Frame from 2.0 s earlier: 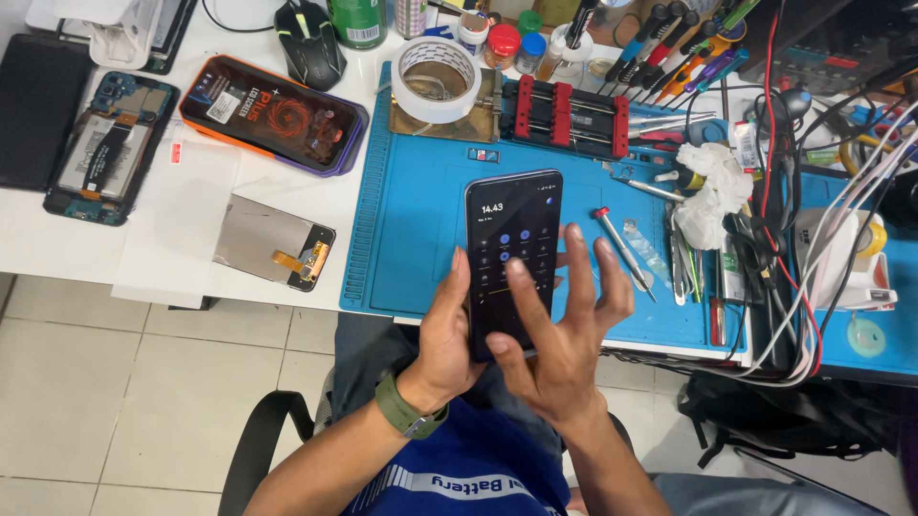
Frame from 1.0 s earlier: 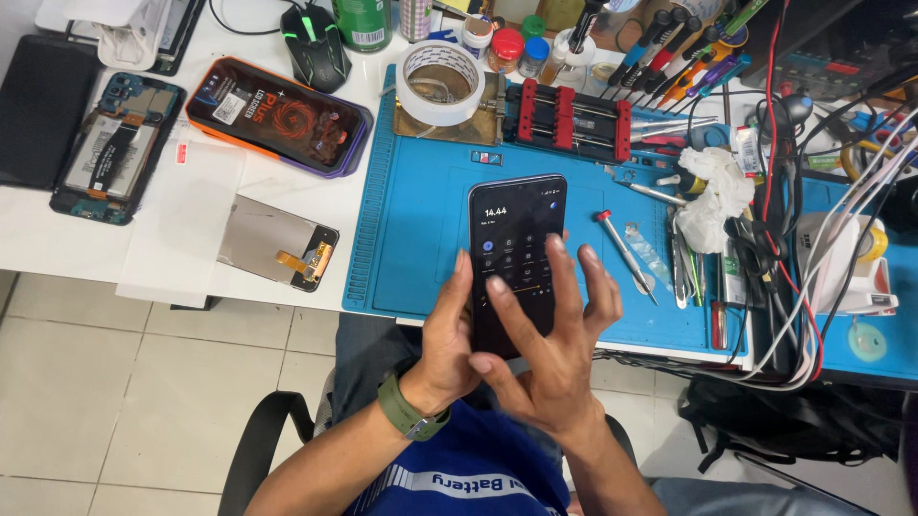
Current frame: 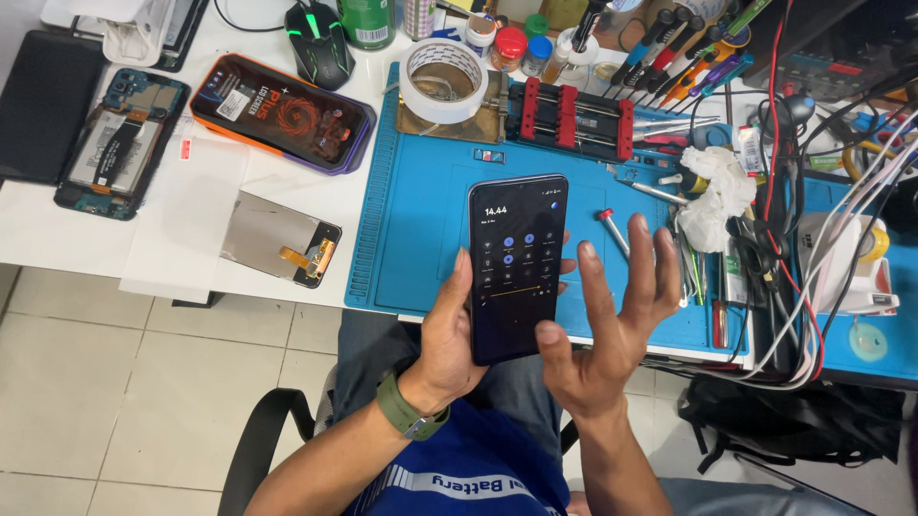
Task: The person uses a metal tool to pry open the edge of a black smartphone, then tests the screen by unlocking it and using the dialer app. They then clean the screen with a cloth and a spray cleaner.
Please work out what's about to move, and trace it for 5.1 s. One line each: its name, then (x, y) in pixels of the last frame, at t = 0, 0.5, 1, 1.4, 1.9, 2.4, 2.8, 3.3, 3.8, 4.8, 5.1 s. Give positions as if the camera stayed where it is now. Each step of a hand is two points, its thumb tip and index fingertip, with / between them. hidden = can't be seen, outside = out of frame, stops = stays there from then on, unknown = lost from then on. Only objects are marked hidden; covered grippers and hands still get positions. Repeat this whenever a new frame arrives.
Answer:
left hand: (463, 261)/(546, 236) (462, 259)/(543, 233) (462, 256)/(541, 234) (467, 257)/(540, 241) (467, 264)/(524, 241) (467, 260)/(531, 245) (466, 254)/(543, 229) (463, 251)/(543, 228) (462, 248)/(542, 223) (463, 249)/(541, 223) (469, 260)/(534, 234)
right hand: (549, 332)/(584, 259) (575, 325)/(593, 266) (548, 322)/(566, 266) (474, 375)/(473, 312) (492, 349)/(504, 261) (551, 330)/(558, 255) (569, 331)/(564, 278) (563, 337)/(555, 294) (573, 340)/(567, 300) (602, 356)/(583, 344) (516, 359)/(518, 274)

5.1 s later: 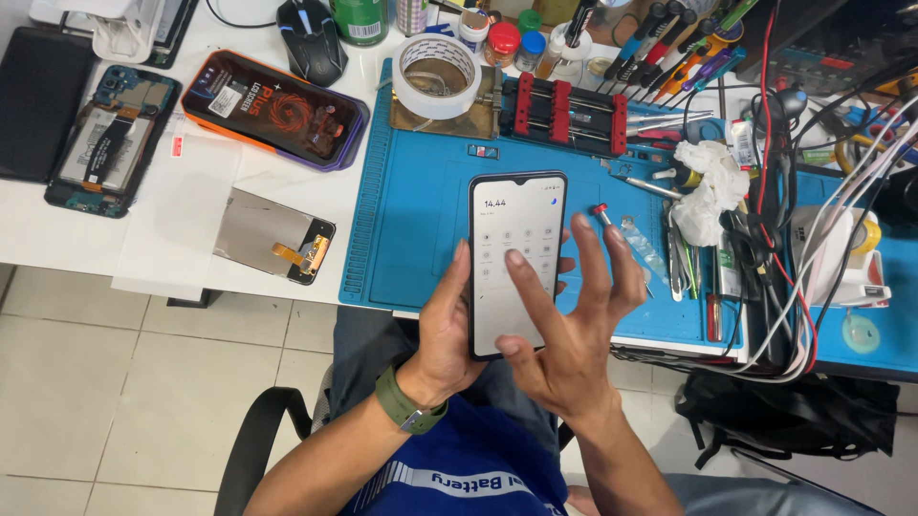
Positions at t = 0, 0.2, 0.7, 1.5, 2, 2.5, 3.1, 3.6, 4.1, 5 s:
left hand: (463, 254)/(528, 229) (464, 257)/(517, 231) (456, 244)/(532, 216) (456, 243)/(532, 223) (455, 245)/(533, 224) (451, 245)/(527, 221) (454, 244)/(533, 223) (463, 238)/(548, 231) (465, 241)/(551, 235) (473, 242)/(562, 248)
right hand: (509, 353)/(512, 267) (485, 349)/(488, 254) (617, 306)/(595, 303) (529, 338)/(528, 292) (503, 345)/(503, 297) (528, 336)/(529, 292) (523, 340)/(526, 294) (545, 362)/(540, 302) (615, 325)/(595, 314) (625, 250)/(632, 206)

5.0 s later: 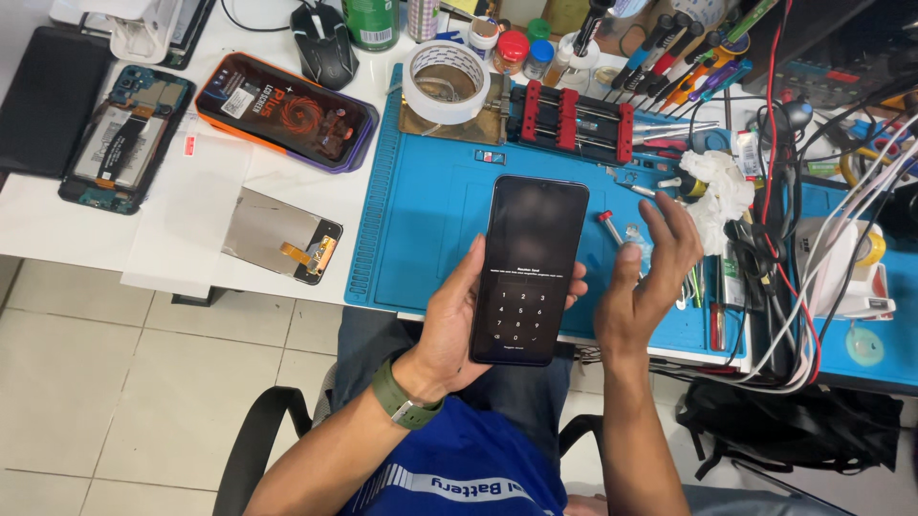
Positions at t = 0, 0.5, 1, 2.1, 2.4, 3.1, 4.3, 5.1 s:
black smartphone: (528, 271) (520, 269) (507, 266) (503, 262) (504, 264) (500, 264) (499, 285) (488, 257)
crumpled white tissue: (719, 196) (719, 196) (712, 192) hidden hidden hidden (502, 204) (509, 207)
left hand: (479, 245)/(567, 253) (472, 242)/(557, 233) (468, 246)/(536, 227) (463, 231)/(540, 224) (471, 243)/(535, 233) (424, 231)/(496, 227) (424, 235)/(507, 228) (408, 231)/(487, 217)
right hand: (631, 257)/(638, 213) (621, 254)/(631, 222) (698, 222)/(726, 181) unknown

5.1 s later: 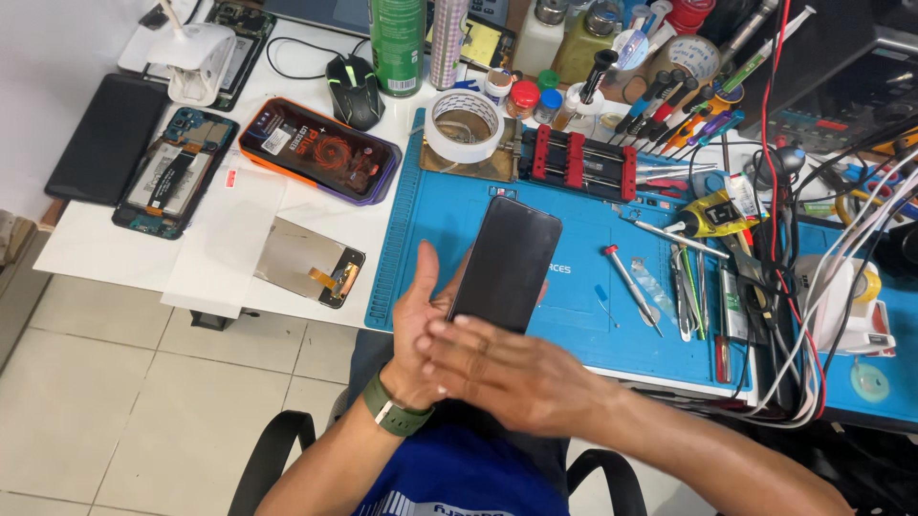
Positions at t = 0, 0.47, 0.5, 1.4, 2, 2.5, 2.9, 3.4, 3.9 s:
black smartphone: (501, 287) (501, 297) (496, 290) (491, 263) (480, 264) (499, 271) (497, 288) (488, 279) (478, 274)
crumpled white tissue: (523, 241) (526, 242) (511, 259) (496, 344) (562, 308) (529, 258) (501, 217) (516, 226) (510, 260)
left hand: (427, 261)/(500, 250) (465, 266)/(510, 261) (464, 260)/(509, 258) (459, 254)/(494, 224) (435, 246)/(480, 219) (415, 250)/(468, 273) (428, 248)/(498, 240) (440, 254)/(492, 235) (436, 261)/(475, 231)
right hand: (465, 375)/(441, 356) (527, 257)/(514, 226) (515, 294)/(495, 269) (505, 357)/(495, 328) (562, 327)/(554, 299) (449, 389)/(418, 372) (510, 248)/(492, 223) (527, 257)/(507, 229) (528, 301)/(507, 278)

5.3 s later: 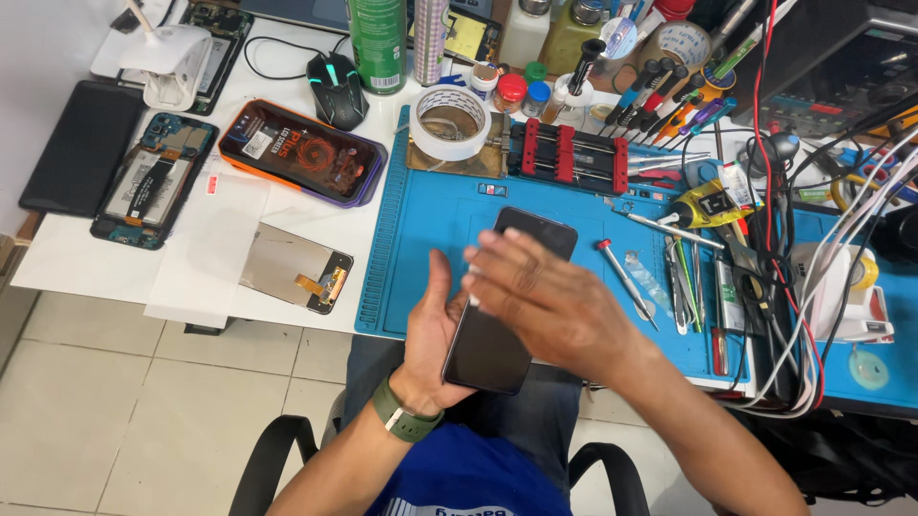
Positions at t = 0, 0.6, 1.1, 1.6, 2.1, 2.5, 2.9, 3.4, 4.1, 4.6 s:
black smartphone: (505, 310) (492, 291) (481, 279) (502, 278) stops
crumpled white tissue: (475, 294) (492, 261) (500, 244) (583, 309) (605, 315) (617, 330) (630, 318) (617, 311) (601, 287) (592, 224)
left hand: (430, 264)/(502, 263) (434, 254)/(509, 251) (440, 250)/(502, 248) (483, 262)/(481, 230) (457, 81)/(452, 29) outside outside outside unknown
right hand: (479, 310)/(460, 296) (508, 288)/(487, 269) (506, 279)/(491, 260) (594, 323)/(586, 298) (624, 309)/(598, 295) (618, 311)/(603, 328) (635, 296)/(633, 286) (620, 283)/(616, 282) (599, 286)/(606, 270) (622, 240)/(606, 199)

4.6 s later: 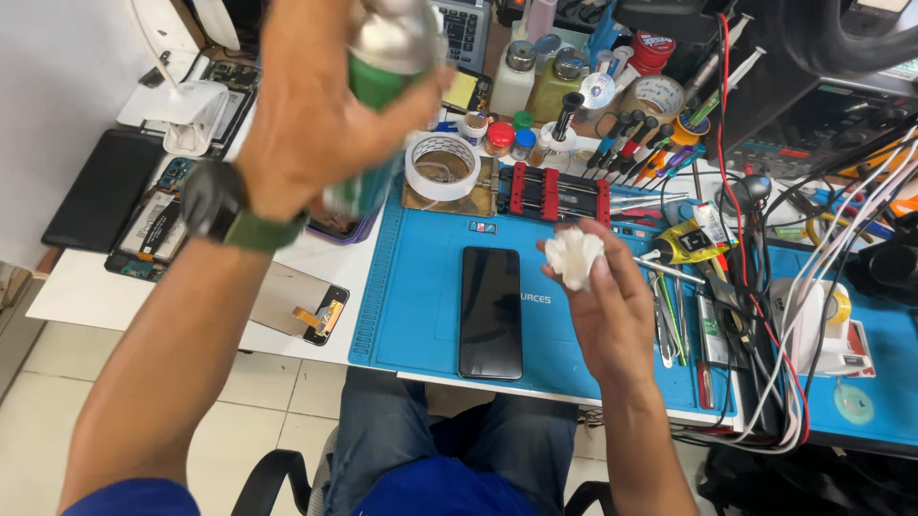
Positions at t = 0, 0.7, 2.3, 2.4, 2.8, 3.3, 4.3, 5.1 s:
black smartphone: (491, 312) (491, 312) (491, 312) (491, 312) (504, 309) (512, 337) (502, 350) (498, 344)
crumpled white tissue: (574, 257) (546, 223) (626, 295) (620, 296) (616, 302) (613, 297) (538, 314) (471, 422)
green spray can: hidden (412, 317) hidden hidden (384, 86) stops
right hand: (600, 271)/(586, 233) (574, 231)/(557, 197) (655, 307)/(642, 283) (651, 308)/(638, 284) (645, 313)/(636, 285) (622, 329)/(620, 294) (564, 355)/(540, 336) (524, 482)/(475, 471)

